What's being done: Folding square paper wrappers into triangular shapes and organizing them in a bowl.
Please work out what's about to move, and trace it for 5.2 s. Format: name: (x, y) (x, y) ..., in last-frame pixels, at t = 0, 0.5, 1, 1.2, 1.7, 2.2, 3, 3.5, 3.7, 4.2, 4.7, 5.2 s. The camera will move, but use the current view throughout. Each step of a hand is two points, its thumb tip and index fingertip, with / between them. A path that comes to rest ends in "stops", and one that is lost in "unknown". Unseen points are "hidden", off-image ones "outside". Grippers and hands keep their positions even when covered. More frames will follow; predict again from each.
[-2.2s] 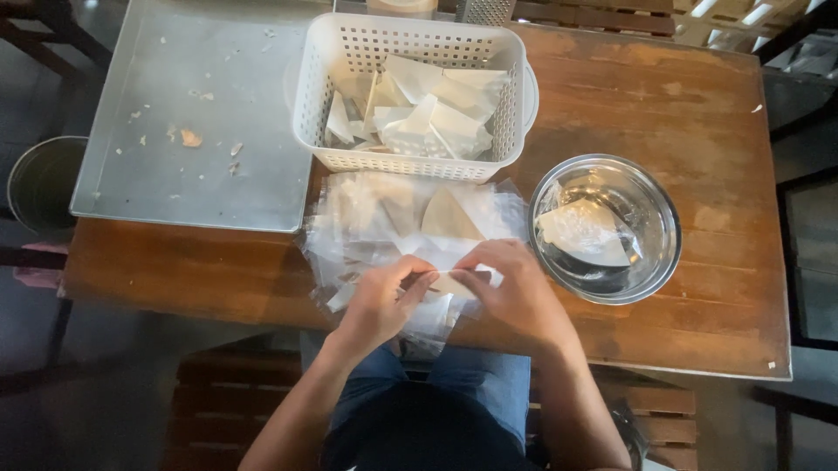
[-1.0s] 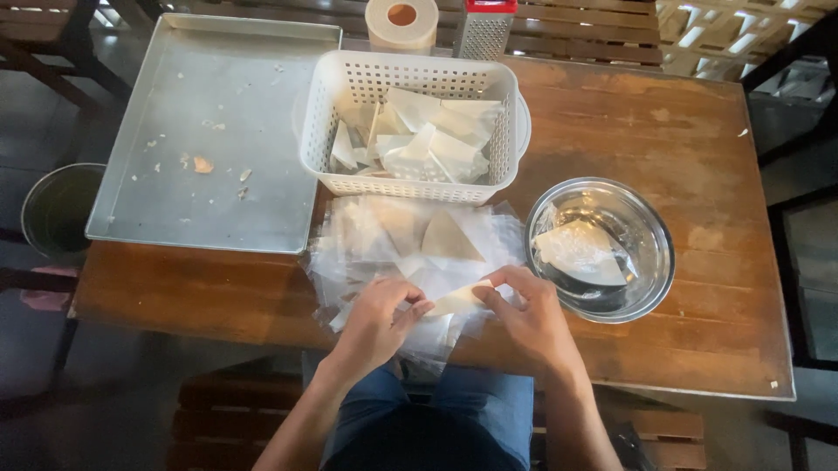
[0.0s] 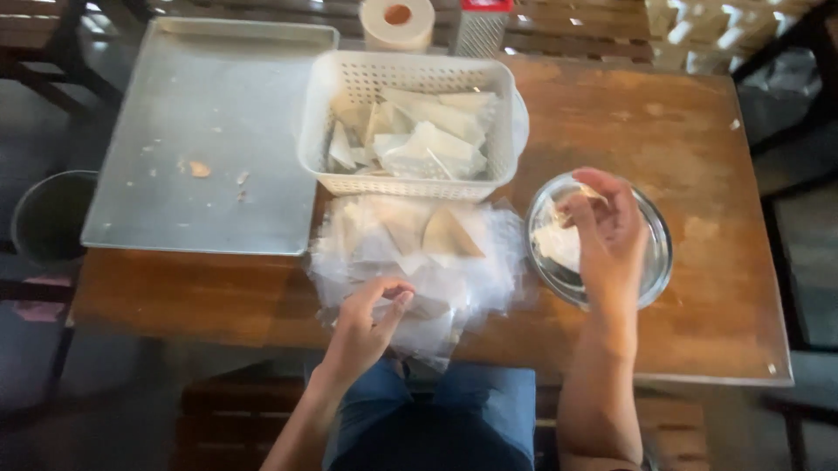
white paper wrapper: (555, 243) (555, 243) (576, 238) (576, 233) (571, 234) (573, 235) (573, 237) (576, 237) (584, 236) (580, 260) (467, 274) (465, 280)
left hand: (412, 296)/(414, 293) (435, 300)/(439, 300) (432, 290)/(434, 292) (429, 285)/(432, 289) (430, 286)/(432, 288) (429, 286)/(430, 288) (431, 287)/(432, 288) (430, 288)/(432, 291) (429, 292)/(433, 290) (436, 295)/(439, 286) (436, 278)/(441, 270) (432, 286)/(442, 277)
right hand: (577, 197)/(585, 177) (560, 278)/(570, 274) (566, 259)/(581, 247) (561, 254)/(574, 245) (563, 261)/(583, 266) (556, 256)/(572, 253) (565, 263)/(587, 273) (571, 258)/(593, 273) (595, 256)/(595, 265) (608, 269)/(621, 269) (484, 281)/(484, 275) (484, 271)/(477, 267)

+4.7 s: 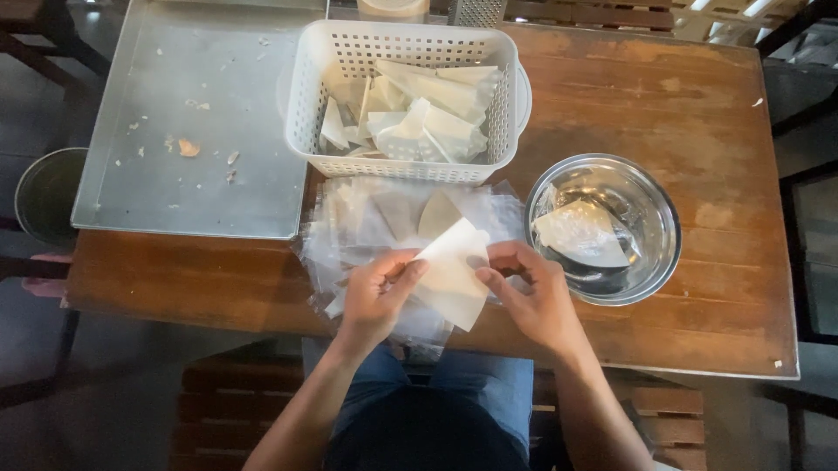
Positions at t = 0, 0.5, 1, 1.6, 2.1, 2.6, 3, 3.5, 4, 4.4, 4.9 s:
white paper wrapper: (453, 272) (455, 278) (452, 288) (452, 290) (458, 293) (454, 274) (454, 276) (453, 276) (453, 291) (456, 285) (449, 306)
left hand: (428, 268)/(435, 259) (425, 276)/(435, 266) (424, 281)/(435, 262) (416, 284)/(432, 261) (425, 279)/(434, 264) (431, 278)/(431, 254) (433, 276)/(435, 259) (428, 271)/(430, 262) (431, 280)/(436, 267) (431, 278)/(433, 266) (446, 276)/(448, 277)
right hand: (479, 272)/(480, 265) (481, 261)/(473, 256) (477, 271)/(456, 260) (487, 270)/(462, 272) (491, 265)/(468, 268) (465, 264)/(471, 267) (467, 263)/(473, 264) (467, 262)/(472, 245) (464, 260)/(458, 260) (476, 252)/(476, 256) (447, 276)/(442, 273)

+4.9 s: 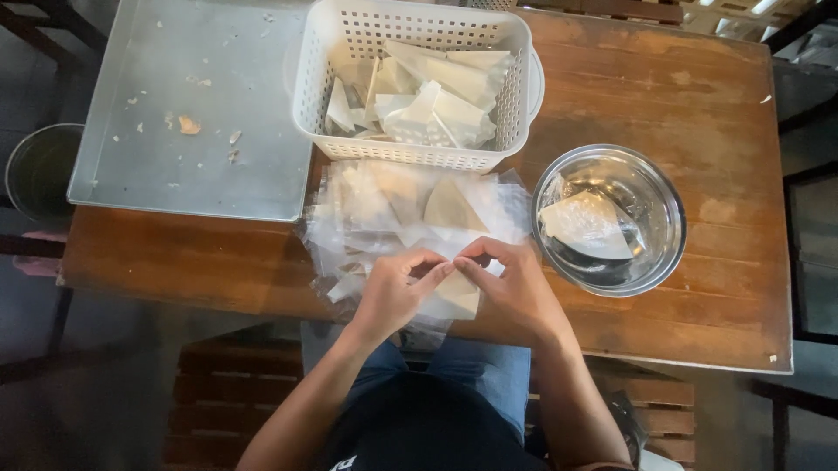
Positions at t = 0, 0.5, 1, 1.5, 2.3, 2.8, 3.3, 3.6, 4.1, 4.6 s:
white paper wrapper: (457, 292) (467, 284) (459, 272) (457, 257) (462, 266) (462, 269) (458, 269) (456, 261) (454, 265) (450, 278)
left hand: (455, 262)/(456, 264) (442, 271)/(433, 283) (439, 261)/(428, 273) (444, 260)/(442, 267) (428, 276)/(447, 258) (431, 275)/(452, 261) (430, 279)/(450, 263) (433, 269)/(442, 244) (435, 262)/(442, 255) (448, 265)/(451, 261)
right hand: (455, 262)/(450, 259) (483, 247)/(477, 249) (470, 258)/(472, 250) (470, 254)/(477, 258) (481, 269)/(464, 254) (496, 235)/(456, 253) (469, 255)/(461, 256) (473, 253)/(466, 252) (465, 260)/(463, 253) (452, 262)/(447, 268)

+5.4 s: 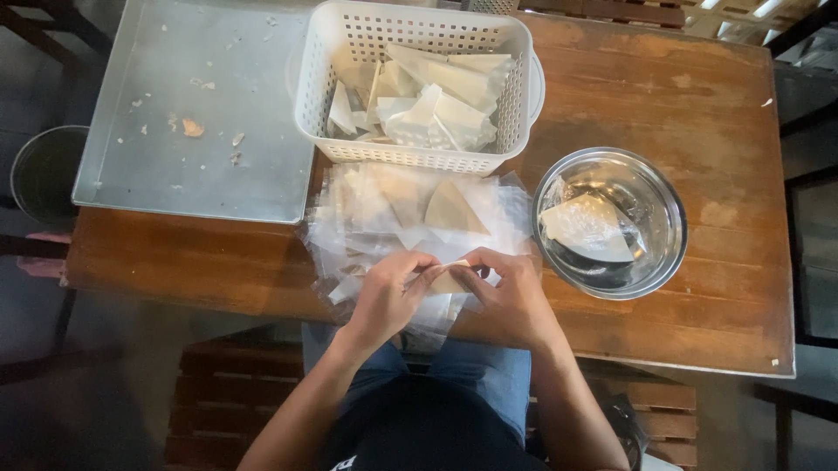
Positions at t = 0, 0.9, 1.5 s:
white paper wrapper: (448, 279) (462, 281) (509, 246)
left hand: (444, 269)/(443, 267) (447, 281)/(437, 282) (421, 278)/(419, 287)
right hand: (453, 272)/(446, 269) (478, 257)/(472, 278) (532, 250)/(532, 269)

